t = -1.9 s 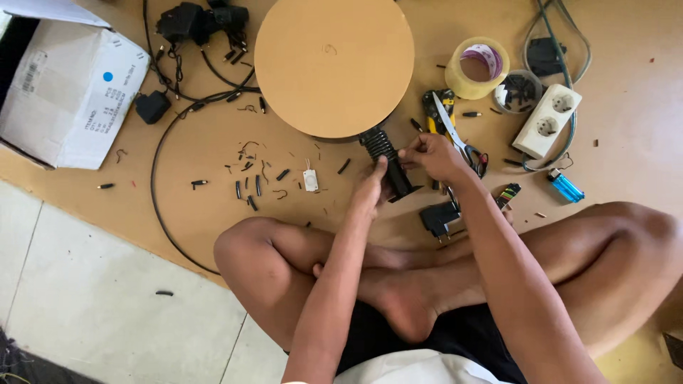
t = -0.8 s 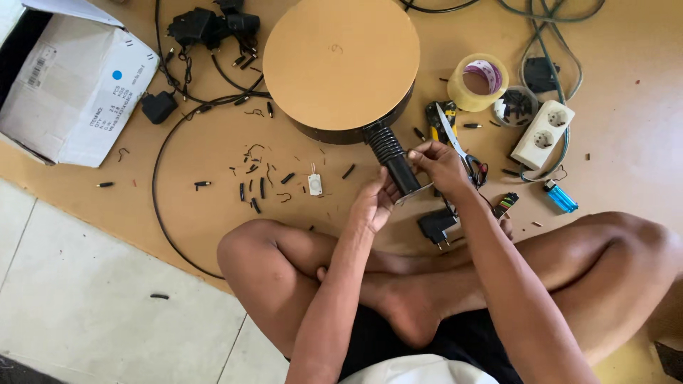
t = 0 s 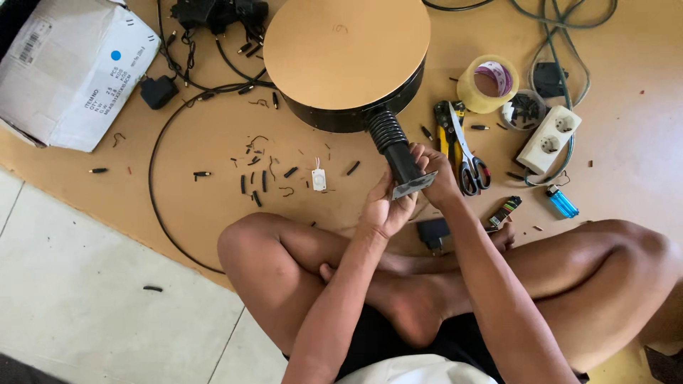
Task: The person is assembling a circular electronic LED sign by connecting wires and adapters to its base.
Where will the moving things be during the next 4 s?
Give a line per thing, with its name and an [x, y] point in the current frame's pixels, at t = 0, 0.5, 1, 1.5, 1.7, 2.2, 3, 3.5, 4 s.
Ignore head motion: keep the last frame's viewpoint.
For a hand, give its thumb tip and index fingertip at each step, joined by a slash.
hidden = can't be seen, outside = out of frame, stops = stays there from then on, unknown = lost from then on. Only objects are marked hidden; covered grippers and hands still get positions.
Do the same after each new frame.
round tan LED sign with black ribbed bracket: [348, 51] [346, 61] [348, 56] [343, 52] [346, 50] [351, 55] [352, 61] [355, 66] [358, 65]
left hand: [391, 160]/[404, 154] [393, 165]/[412, 148] [399, 162]/[413, 150] [385, 162]/[391, 153] [384, 163]/[398, 154] [393, 167]/[405, 162] [390, 168]/[400, 167] [388, 169]/[388, 170] [390, 172]/[386, 172]
right hand: [407, 161]/[413, 168] [396, 172]/[402, 168] [407, 163]/[404, 147] [416, 176]/[409, 159] [420, 167]/[416, 145] [404, 156]/[405, 106] [390, 157]/[389, 122] [388, 162]/[387, 128] [392, 164]/[403, 138]

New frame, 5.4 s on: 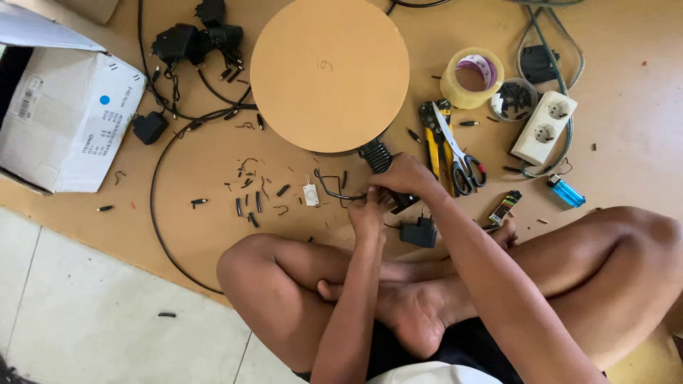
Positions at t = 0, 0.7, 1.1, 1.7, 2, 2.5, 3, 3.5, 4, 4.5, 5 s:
black power adapter with thin cable: [418, 233] [416, 232] [418, 231] [419, 232] [417, 233] [410, 230] [390, 228] [408, 235] stops
left hand: [372, 184]/[376, 179] [352, 182]/[357, 179] [351, 180]/[357, 176] [348, 182]/[352, 178] [347, 181]/[352, 176] [364, 175]/[363, 164] [375, 175]/[375, 161] [362, 177]/[355, 159] [374, 176]/[371, 171] [378, 177]/[368, 183] [389, 193]/[390, 203]
right hand: [363, 185]/[389, 182] [360, 189]/[391, 185] [377, 172]/[384, 186] [392, 166]/[390, 178] [385, 165]/[383, 177] [387, 169]/[388, 166] [380, 182]/[375, 177] [374, 175]/[378, 178] [391, 164]/[389, 160] [393, 166]/[395, 164] [394, 166]/[397, 163]

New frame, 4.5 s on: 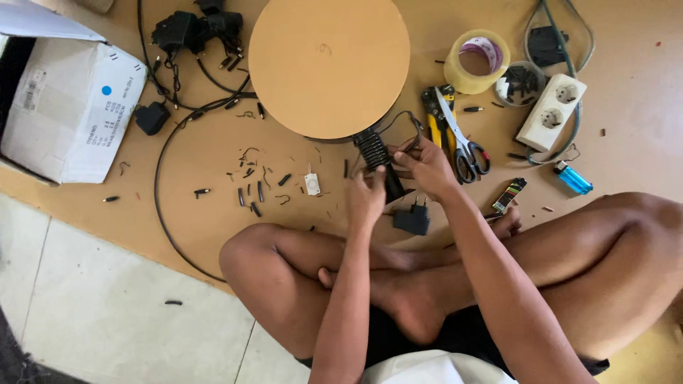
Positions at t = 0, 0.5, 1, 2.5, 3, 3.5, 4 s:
round tan LED sign with black ribbed bracket: [330, 65] [330, 65] [330, 65] [348, 57] [342, 62] [344, 57] [342, 54]
black power adapter with thin cable: [411, 220] [411, 221] [415, 236] [415, 235] stops
left hand: [381, 165]/[371, 171] [391, 181]/[392, 191] [484, 249]/[472, 275] [387, 159]/[388, 161] [377, 168]/[381, 171] [375, 165]/[392, 170] [368, 172]/[390, 163]
right hand: [396, 154]/[398, 152] [397, 154]/[401, 151] [403, 157]/[398, 151] [410, 161]/[404, 156] [405, 167]/[405, 163] [399, 167]/[396, 165] [396, 171]/[389, 171]

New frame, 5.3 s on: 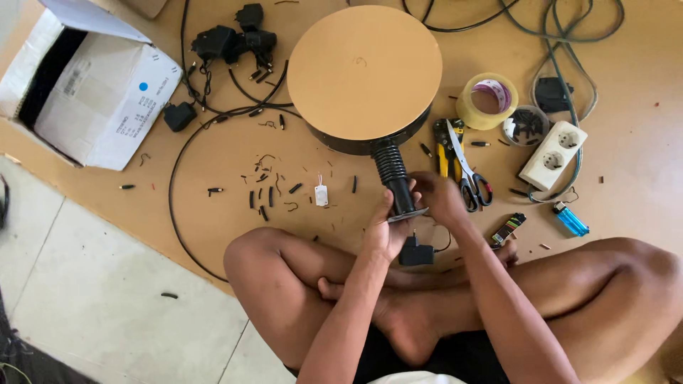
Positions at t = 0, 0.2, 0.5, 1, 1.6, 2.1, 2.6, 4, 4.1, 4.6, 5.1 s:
black power adapter with thin cable: [416, 253] [415, 253] [417, 251] [419, 248] hidden hidden [292, 248] [477, 251] [473, 248] [488, 245] [484, 243]
left hand: [389, 192]/[403, 184] [392, 190]/[404, 186] [394, 190]/[403, 184] [376, 190]/[385, 185] [347, 215]/[354, 212] [359, 214]/[365, 213] [383, 201]/[390, 201] [370, 187]/[388, 191] [370, 186]/[388, 191] stops
right hand: [413, 190]/[409, 182] [432, 172]/[425, 166] [377, 193]/[373, 190] [374, 188]/[379, 193] [316, 197]/[338, 190] [338, 205]/[325, 181] [339, 219]/[321, 180] [477, 234]/[461, 228] [469, 232]/[457, 225] [387, 195]/[394, 178] [387, 185]/[388, 184]

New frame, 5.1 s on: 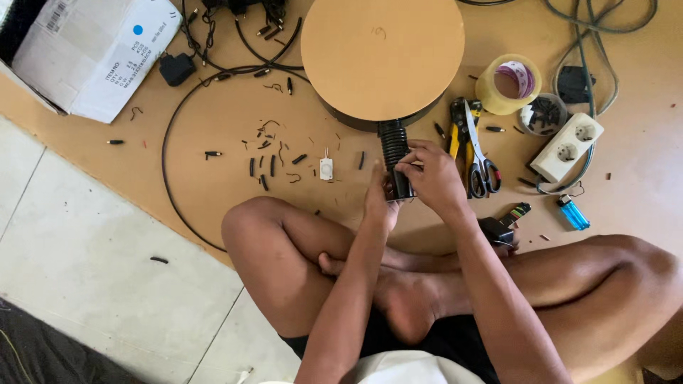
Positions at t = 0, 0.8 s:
left hand: [380, 158]/[397, 169] [394, 159]/[406, 167]

